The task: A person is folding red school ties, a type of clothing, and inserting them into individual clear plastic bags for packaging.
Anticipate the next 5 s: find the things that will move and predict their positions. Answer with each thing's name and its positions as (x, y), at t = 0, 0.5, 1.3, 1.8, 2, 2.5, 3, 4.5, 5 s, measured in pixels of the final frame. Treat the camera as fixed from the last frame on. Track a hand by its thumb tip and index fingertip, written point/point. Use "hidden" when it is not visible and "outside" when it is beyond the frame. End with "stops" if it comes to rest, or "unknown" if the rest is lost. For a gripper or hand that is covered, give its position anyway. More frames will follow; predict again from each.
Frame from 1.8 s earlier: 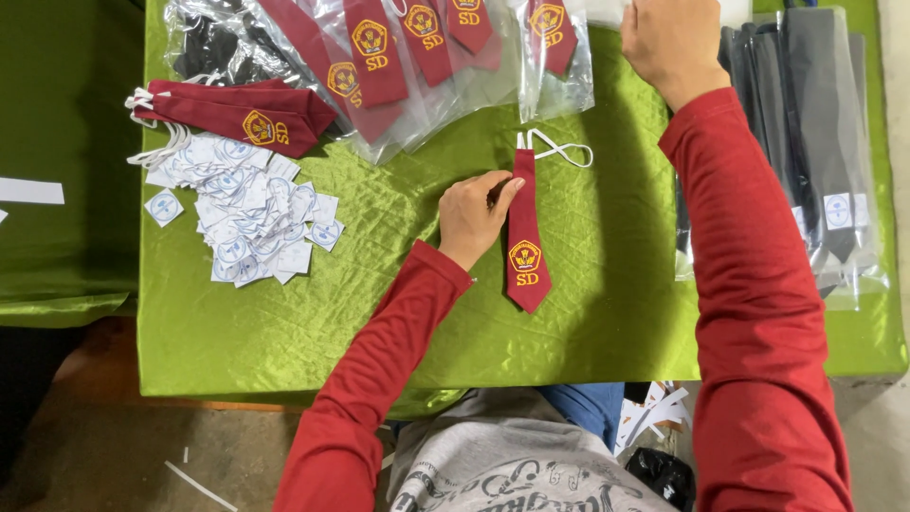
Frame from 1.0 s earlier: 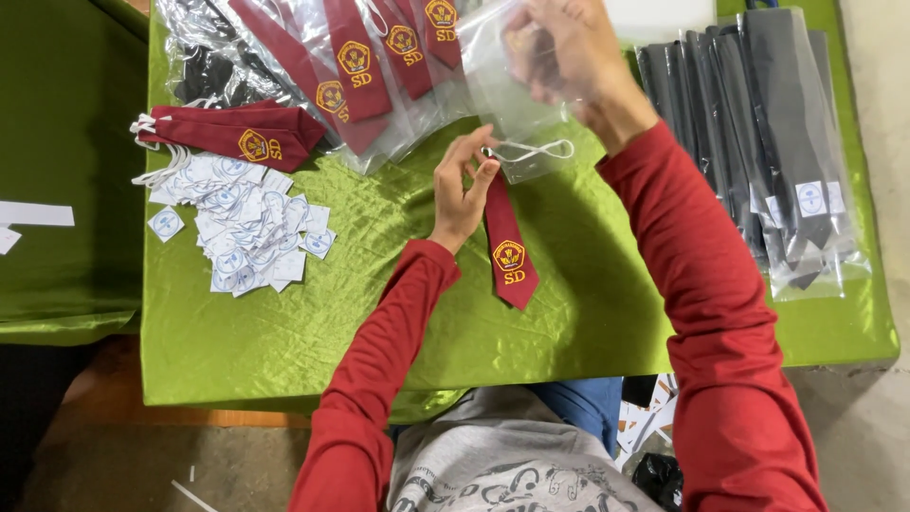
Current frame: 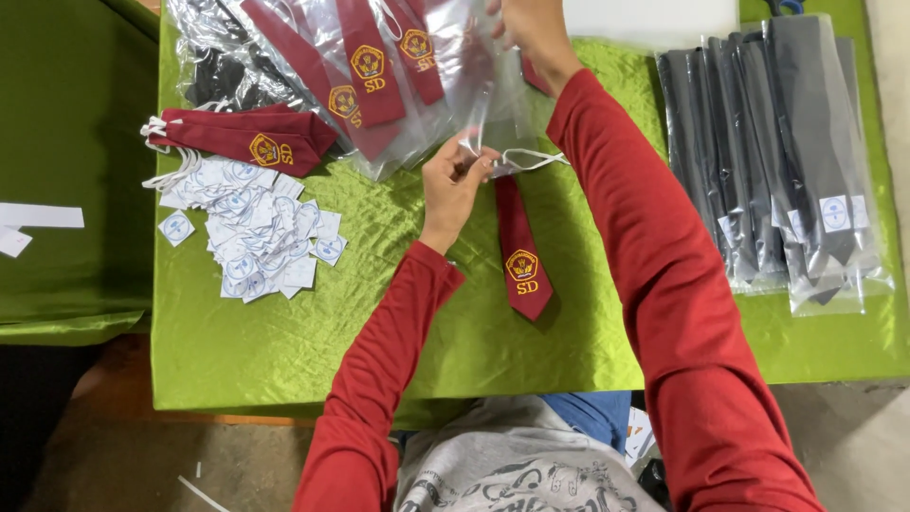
red school tie with SD emblem: (518, 242) (524, 248) (524, 247) (515, 251) (514, 245) (513, 244) (508, 235) (506, 207) (494, 180)
clear plastic bag: (473, 78) (454, 79) (443, 78) (447, 83) (449, 84) (467, 91) (459, 93) (476, 110) (474, 118)
left hand: (487, 159)/(480, 128) (467, 139)/(447, 121) (468, 144)/(446, 119) (473, 147)/(451, 123) (476, 150)/(456, 126) (492, 161)/(480, 128) (489, 159)/(477, 133) (504, 180)/(505, 151) (508, 178)/(507, 157)
right hand: (510, 12)/(496, 7) (503, 185)/(517, 145) (523, 171)/(509, 162) (497, 189)/(509, 150) (502, 180)/(518, 150) (503, 177)/(521, 134) (492, 219)/(513, 156) (512, 219)/(511, 196) (509, 220)/(532, 203)

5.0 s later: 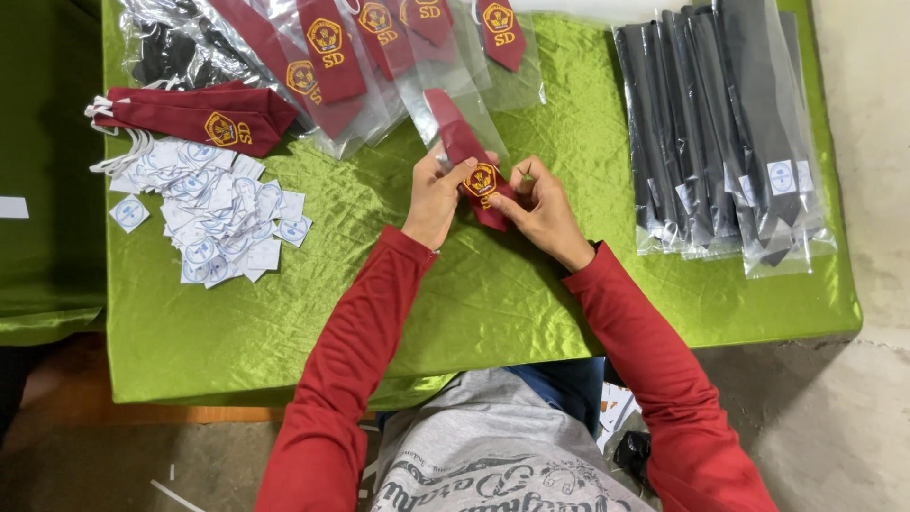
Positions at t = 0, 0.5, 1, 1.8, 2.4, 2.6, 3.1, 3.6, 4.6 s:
red school tie with SD emblem: (466, 161) (457, 137) (457, 131) (459, 110) (454, 101) (445, 101) (436, 89) (401, 25) (382, 6)
clear plastic bag: (444, 100) (444, 103) (449, 104) (455, 97) (448, 92) (441, 92) (432, 83) (403, 31) (387, 21)
left hand: (481, 159)/(478, 138) (479, 160)/(470, 134) (489, 172)/(480, 144) (491, 177)/(491, 160) (499, 182)/(500, 169) (495, 181)/(498, 162) (484, 181)/(486, 156) (473, 173)/(472, 153) (470, 160)/(443, 124)
right hand: (483, 202)/(505, 184) (484, 207)/(486, 187) (491, 195)/(502, 195) (494, 184)/(495, 175) (498, 167)/(496, 159) (496, 159)/(489, 139) (480, 157)/(493, 159) (453, 98)/(457, 99) (505, 194)/(501, 161)

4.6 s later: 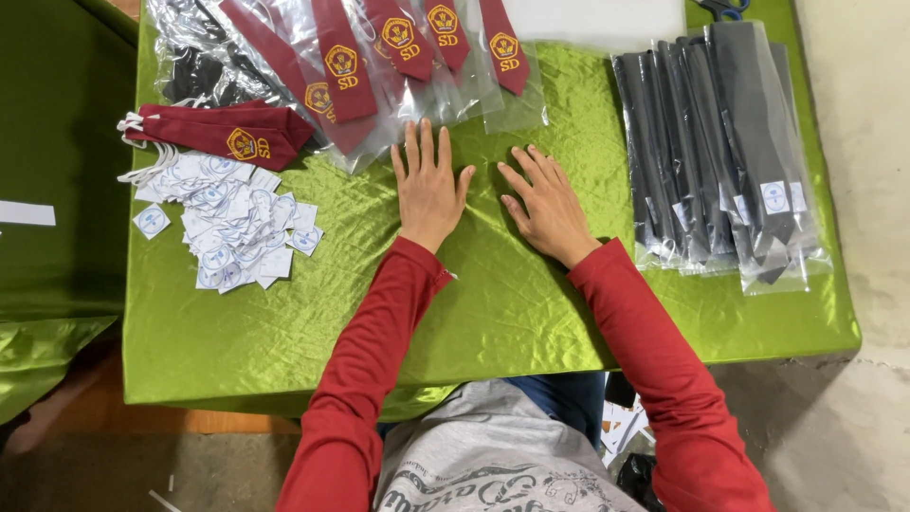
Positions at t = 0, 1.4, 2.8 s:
left hand: (470, 165)/(444, 131) (481, 217)/(474, 191) (481, 218)/(474, 192)
right hand: (503, 198)/(499, 167) (494, 216)/(493, 181) (495, 216)/(494, 183)

